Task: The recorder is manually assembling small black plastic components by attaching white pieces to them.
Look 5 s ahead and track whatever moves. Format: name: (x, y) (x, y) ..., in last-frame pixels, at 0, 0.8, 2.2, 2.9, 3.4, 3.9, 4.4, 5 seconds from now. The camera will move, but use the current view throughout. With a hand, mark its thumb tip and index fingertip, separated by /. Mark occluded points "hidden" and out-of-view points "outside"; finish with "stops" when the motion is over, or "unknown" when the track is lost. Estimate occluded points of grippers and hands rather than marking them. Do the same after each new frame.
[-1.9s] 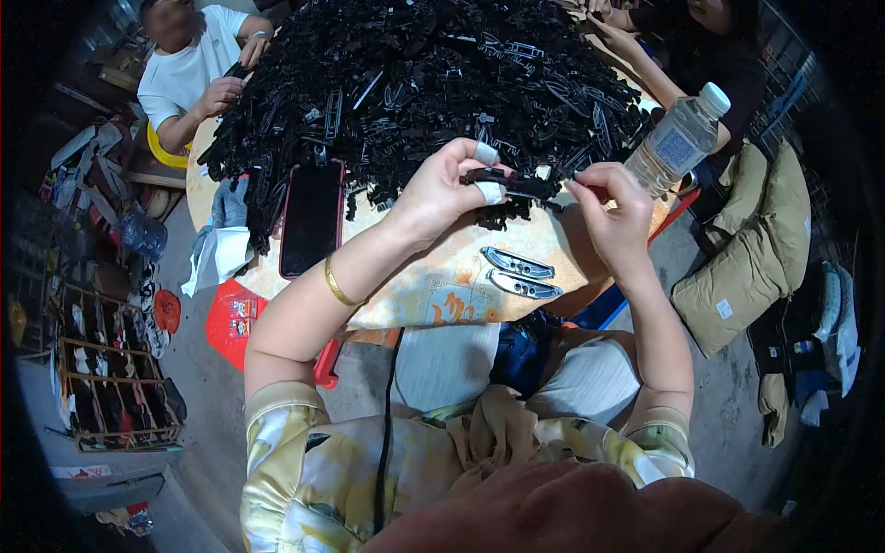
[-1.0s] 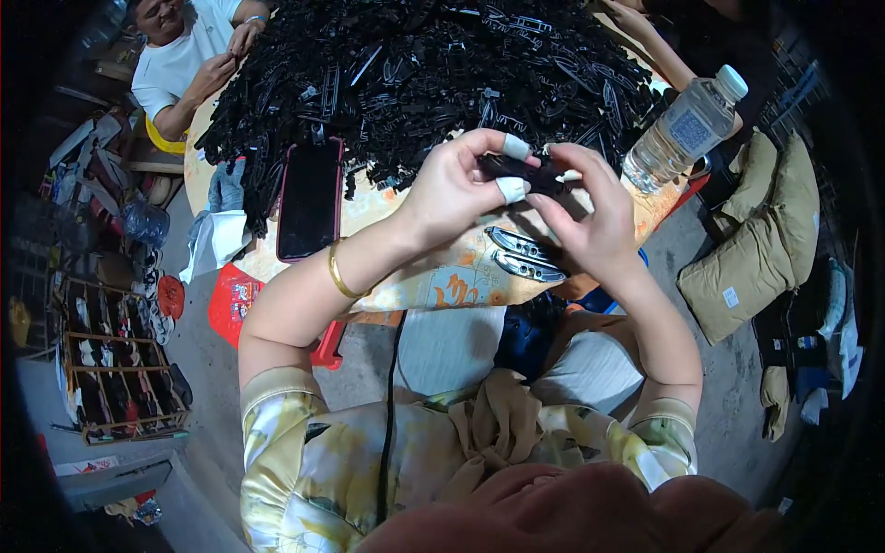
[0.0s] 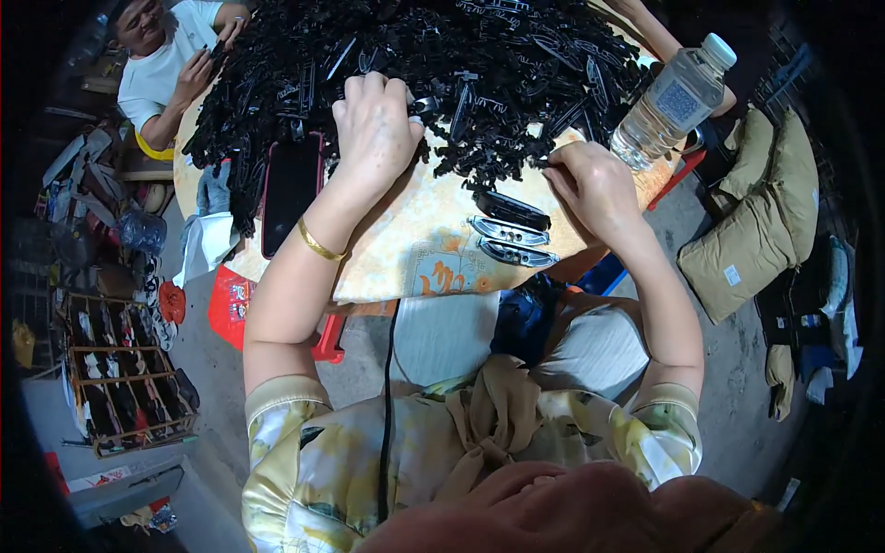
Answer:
black plastic clip: (423, 105) (496, 150) (505, 179) (538, 222) (507, 228) stops
black plastic clip: hidden hidden hidden hidden (462, 97) (490, 128) (498, 133) (475, 187)
left hand: (408, 120)/(400, 99) (511, 171)/(509, 141) (499, 196)/(507, 162) (516, 226)/(528, 199) (460, 126)/(445, 76) (503, 150)/(502, 121) (506, 148)/(513, 124) (500, 156)/(509, 176)
right hand: (552, 172)/(558, 162) (537, 175)/(530, 161) (521, 198)/(529, 163) (544, 166)/(547, 146) (549, 167)/(556, 160) (537, 146)/(535, 132) (538, 155)/(538, 141) (531, 199)/(512, 177)

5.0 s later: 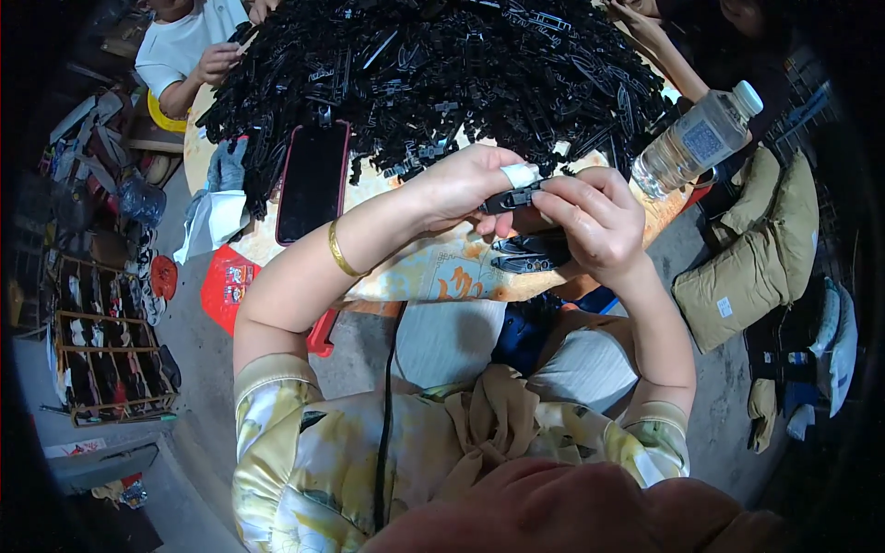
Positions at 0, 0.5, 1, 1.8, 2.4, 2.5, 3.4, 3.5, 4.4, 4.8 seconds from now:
black plastic clip: (513, 199) (524, 191) (551, 210) (541, 221) stops
black plastic clip: hidden hidden hidden (534, 145) (537, 171) (548, 169) (548, 163) (547, 164) (536, 185) (540, 190)
left hand: (530, 171)/(534, 191) (526, 207)/(538, 185) (530, 222)/(546, 199) (524, 149)/(530, 118) (537, 187)/(537, 149) (541, 188)/(541, 148) (535, 161)/(544, 143) (534, 158)/(545, 144) (527, 202)/(542, 178) (516, 203)/(535, 181)
right hand: (556, 217)/(543, 193) (555, 204)/(563, 173) (558, 173)/(565, 152) (571, 171)/(566, 164) (566, 183)/(578, 161) (553, 189)/(569, 177) (564, 186)/(567, 175) (568, 185)/(571, 173) (554, 202)/(556, 172) (553, 200)/(557, 172)

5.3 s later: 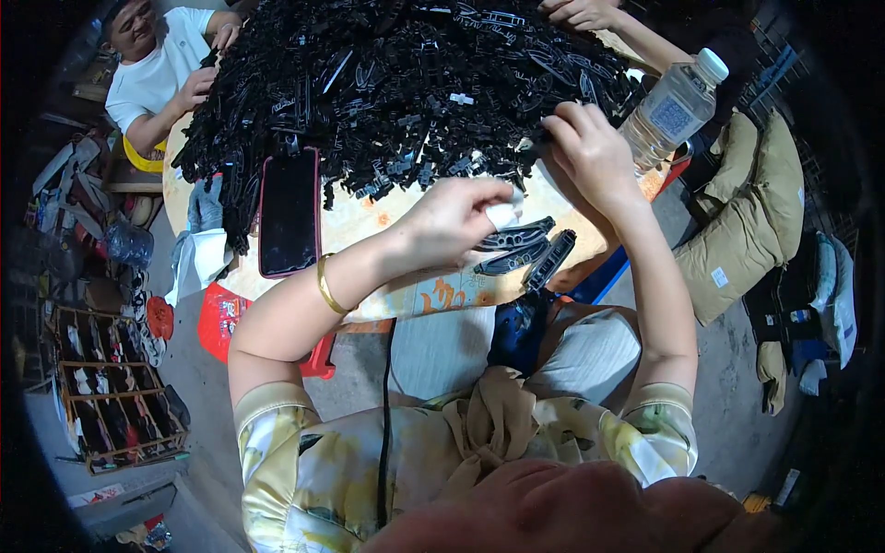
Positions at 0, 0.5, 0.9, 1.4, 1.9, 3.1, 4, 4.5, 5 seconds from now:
black plastic clip: hidden (486, 143) (481, 156) (495, 161) (489, 162) (486, 239) stops
black plastic clip: hidden hidden hidden hidden hidden (508, 160) (489, 174) (491, 173) (506, 201)
left hand: (509, 220)/(513, 204) (505, 182)/(502, 140) (508, 186)/(495, 145) (504, 183)/(505, 154) (501, 175)/(498, 148) (498, 172)/(503, 157) (500, 190)/(500, 168) (500, 186)/(501, 160) (493, 211)/(512, 191)
right hand: (562, 145)/(549, 119) (536, 155)/(542, 134) (535, 157)/(539, 138) (530, 188)/(522, 170) (522, 189)/(514, 170) (537, 180)/(543, 155) (524, 190)/(525, 179) (513, 192)/(517, 168) (557, 122)/(536, 77)

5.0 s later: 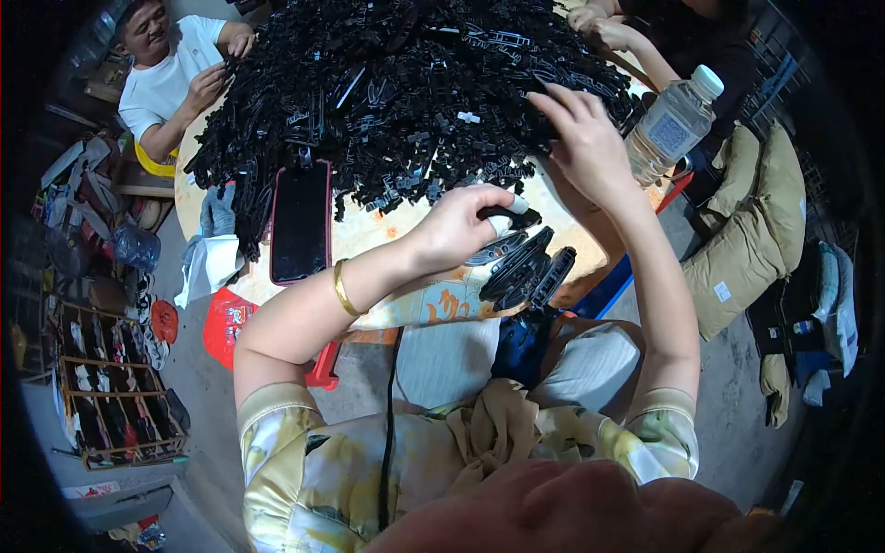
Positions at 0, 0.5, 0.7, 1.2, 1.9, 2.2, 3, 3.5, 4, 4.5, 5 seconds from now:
black plastic clip: (509, 216) (493, 261) stops
black plastic clip: hidden (488, 146) (487, 158) (486, 157) (481, 163) (481, 151) (487, 188) (504, 202) (521, 241) stops
left hand: (497, 226)/(516, 207) (492, 183)/(475, 130) (495, 175)/(478, 129) (474, 154)/(470, 133) (490, 180)/(488, 155) (489, 172)/(487, 142) (491, 190)/(502, 178) (499, 216)/(504, 188) (514, 223)/(518, 188) (456, 98)/(428, 77) (454, 86)/(445, 66)
right hand: (559, 139)/(539, 96) (508, 158)/(493, 122) (498, 174)/(483, 144) (517, 156)/(524, 132) (518, 182)/(515, 172) (525, 170)/(524, 160) (516, 198)/(510, 182) (531, 182)/(530, 158) (518, 147)/(520, 129) (538, 153)/(538, 145) (520, 193)/(526, 182)

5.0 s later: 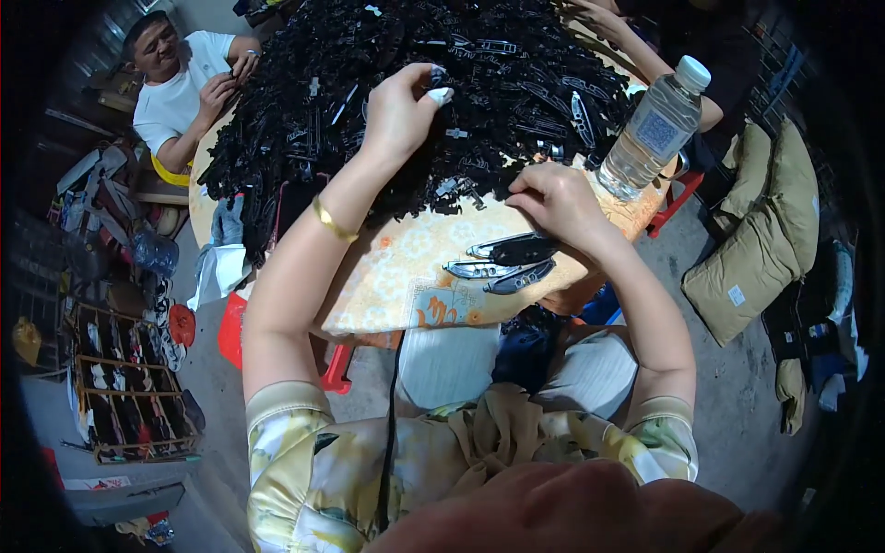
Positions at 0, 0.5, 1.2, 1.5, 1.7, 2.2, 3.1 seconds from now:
black plastic clip: (430, 83) (489, 168) (486, 172) (485, 199) (479, 209) (500, 198) (504, 230)
left hand: (445, 97)/(436, 78) (488, 181)/(497, 153) (476, 160)/(493, 150) (483, 173)/(502, 176) (486, 187)/(498, 193) (488, 214)/(497, 188) (491, 173)/(492, 146)
right hand: (513, 200)/(518, 189) (523, 185)/(518, 171) (533, 185)/(526, 171) (517, 209)/(507, 193) (513, 219)/(505, 199) (516, 213)/(517, 186) (497, 150)/(497, 136)

